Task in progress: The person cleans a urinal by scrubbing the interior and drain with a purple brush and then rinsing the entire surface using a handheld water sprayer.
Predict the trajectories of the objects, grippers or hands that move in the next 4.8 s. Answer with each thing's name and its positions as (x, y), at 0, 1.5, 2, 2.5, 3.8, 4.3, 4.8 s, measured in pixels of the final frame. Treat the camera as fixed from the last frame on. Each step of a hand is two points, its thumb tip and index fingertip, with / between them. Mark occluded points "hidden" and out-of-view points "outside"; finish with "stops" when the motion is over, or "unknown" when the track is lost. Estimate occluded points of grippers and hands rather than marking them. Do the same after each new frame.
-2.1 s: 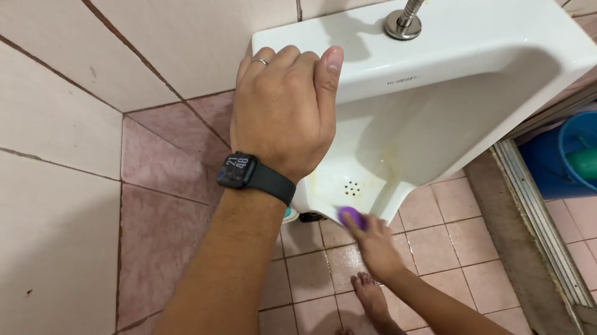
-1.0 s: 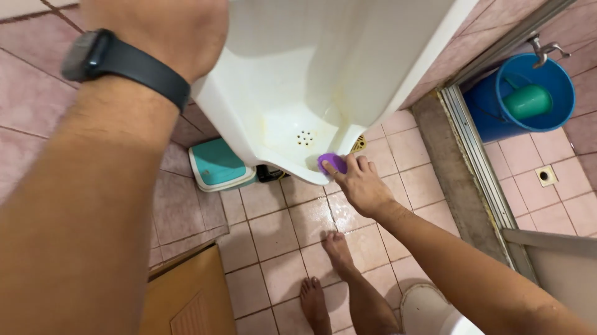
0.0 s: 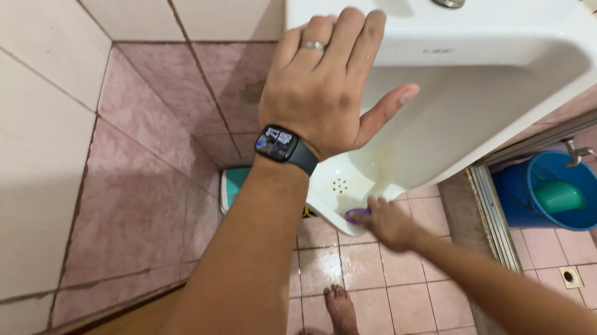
purple scrub brush: (358, 216) (390, 151) (403, 167) (392, 193) (399, 193) (400, 190) (395, 178)
left hand: (410, 85)/(369, 14) (410, 83)/(365, 8) (410, 80)/(363, 7) (419, 76)/(376, 11) (424, 66)/(384, 4) (428, 64)/(386, 3) (426, 59)/outside
right hand: (366, 224)/(351, 217) (405, 170)/(404, 159) (409, 192)/(410, 176) (397, 222)/(383, 197) (397, 211)/(398, 184) (393, 210)/(396, 189) (396, 203)/(394, 186)

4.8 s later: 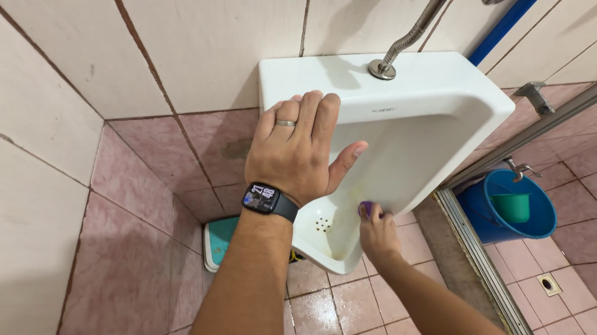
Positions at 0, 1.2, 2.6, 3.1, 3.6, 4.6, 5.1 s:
purple scrub brush: (368, 209) (384, 144) (347, 147) (400, 150) (365, 136) (374, 129) (348, 136)
left hand: (364, 141)/(328, 100) (360, 122)/(333, 83) (354, 175)/(323, 139) stops
right hand: (372, 232)/(369, 217) (367, 156)/(390, 138) (331, 152)/(350, 143) (366, 145)/(403, 146) (361, 137)/(382, 127) (377, 130)/(388, 113) (364, 138)/(374, 119)

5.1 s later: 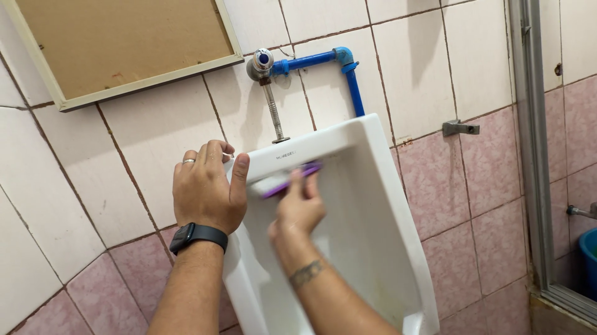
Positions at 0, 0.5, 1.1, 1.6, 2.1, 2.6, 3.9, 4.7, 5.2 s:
purple scrub brush: (291, 181) (270, 188) (316, 174) (303, 185) (266, 209) (274, 235) (264, 194) (270, 195) (271, 223)
left hand: (243, 152)/(230, 157) (242, 152)/(229, 156) (240, 152)/(228, 156) (241, 152)/(229, 156) (241, 152)/(229, 154) (234, 152)/(229, 156) (223, 165)/(230, 149) stops
right hand: (297, 170)/(308, 163) (279, 176)/(286, 174) (316, 169)/(329, 159) (293, 208)/(281, 188) (285, 226)/(263, 213) (284, 236)/(259, 228) (266, 217)/(252, 204) (279, 218)/(257, 208) (279, 246)/(261, 232)

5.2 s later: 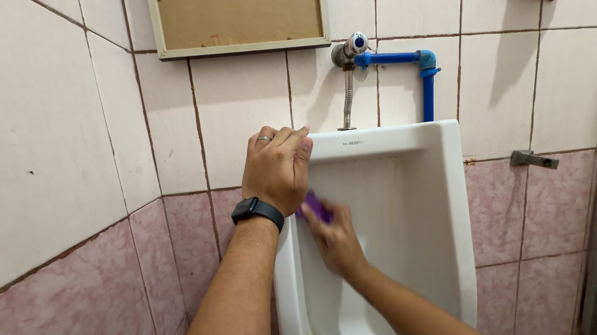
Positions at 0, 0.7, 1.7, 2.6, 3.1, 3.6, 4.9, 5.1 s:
purple scrub brush: (315, 208) (320, 187) (322, 178) (385, 214) (386, 211) (401, 204) (396, 200) (396, 179)
left hand: (306, 138)/(307, 128) (304, 136)/(306, 128) (307, 135)/(308, 127) (342, 175)/(332, 158) (382, 220)/(376, 230) (404, 223)/(384, 196) (389, 215)/(385, 185) (407, 197)/(384, 173)
right hand: (318, 232)/(306, 214) (328, 211)/(309, 198) (334, 195)/(323, 174) (367, 229)/(377, 207) (396, 243)/(383, 203) (422, 147)/(425, 144) (442, 107)/(446, 91) (436, 113)/(440, 98)

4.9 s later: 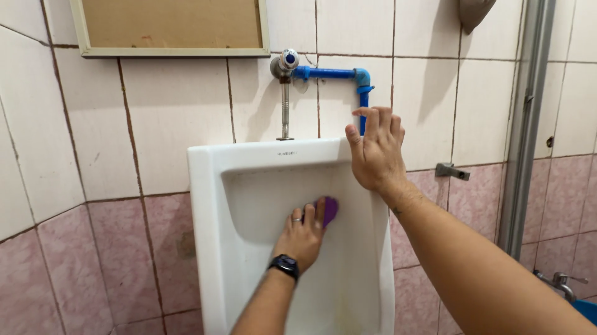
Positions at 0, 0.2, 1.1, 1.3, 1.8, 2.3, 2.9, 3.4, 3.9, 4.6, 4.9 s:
purple scrub brush: (325, 211) (324, 192) (321, 214) (322, 192) (320, 257) (328, 230) (351, 224) (343, 191) (324, 186) (337, 182) (324, 191)
left hand: (320, 226)/(315, 198) (334, 209)/(314, 186) (319, 227)/(313, 199) (327, 207)/(313, 183) (309, 266)/(321, 237) (331, 249)/(322, 221) (357, 234)/(340, 215) (354, 208)/(334, 193) (334, 189)/(317, 188) (335, 182)/(343, 188) (325, 209)/(319, 184)
right hand: (350, 128)/(356, 113) (346, 133)/(352, 119) (330, 154)/(319, 148) (328, 157)/(317, 149) (330, 157)/(321, 151) (330, 154)/(320, 149) (334, 154)/(322, 148) (339, 151)/(335, 133) (342, 157)/(336, 135) (346, 164)/(341, 139) (343, 168)/(338, 140)

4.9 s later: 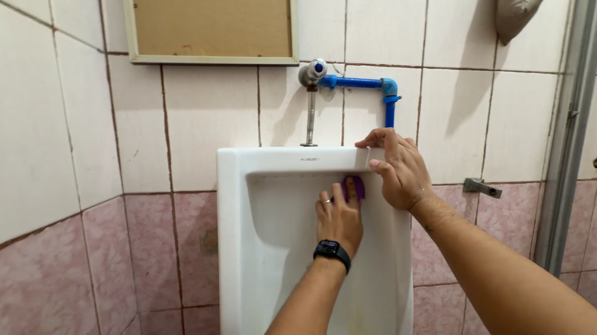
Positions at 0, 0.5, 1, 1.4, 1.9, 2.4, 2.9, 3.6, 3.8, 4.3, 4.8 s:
purple scrub brush: (353, 189) (345, 179) (352, 187) (360, 187) (359, 183) (351, 184) (360, 189) (352, 189) (344, 232) (344, 245) (362, 208)
left hand: (352, 207)/(348, 181) (333, 197)/(352, 178) (354, 207)/(354, 180) (367, 198)/(353, 178) (352, 200)/(366, 174) (354, 200)/(346, 174) (355, 193)/(356, 194) (356, 207)/(356, 178) (330, 249)/(350, 229) (328, 263)/(348, 245) (365, 218)/(355, 196)

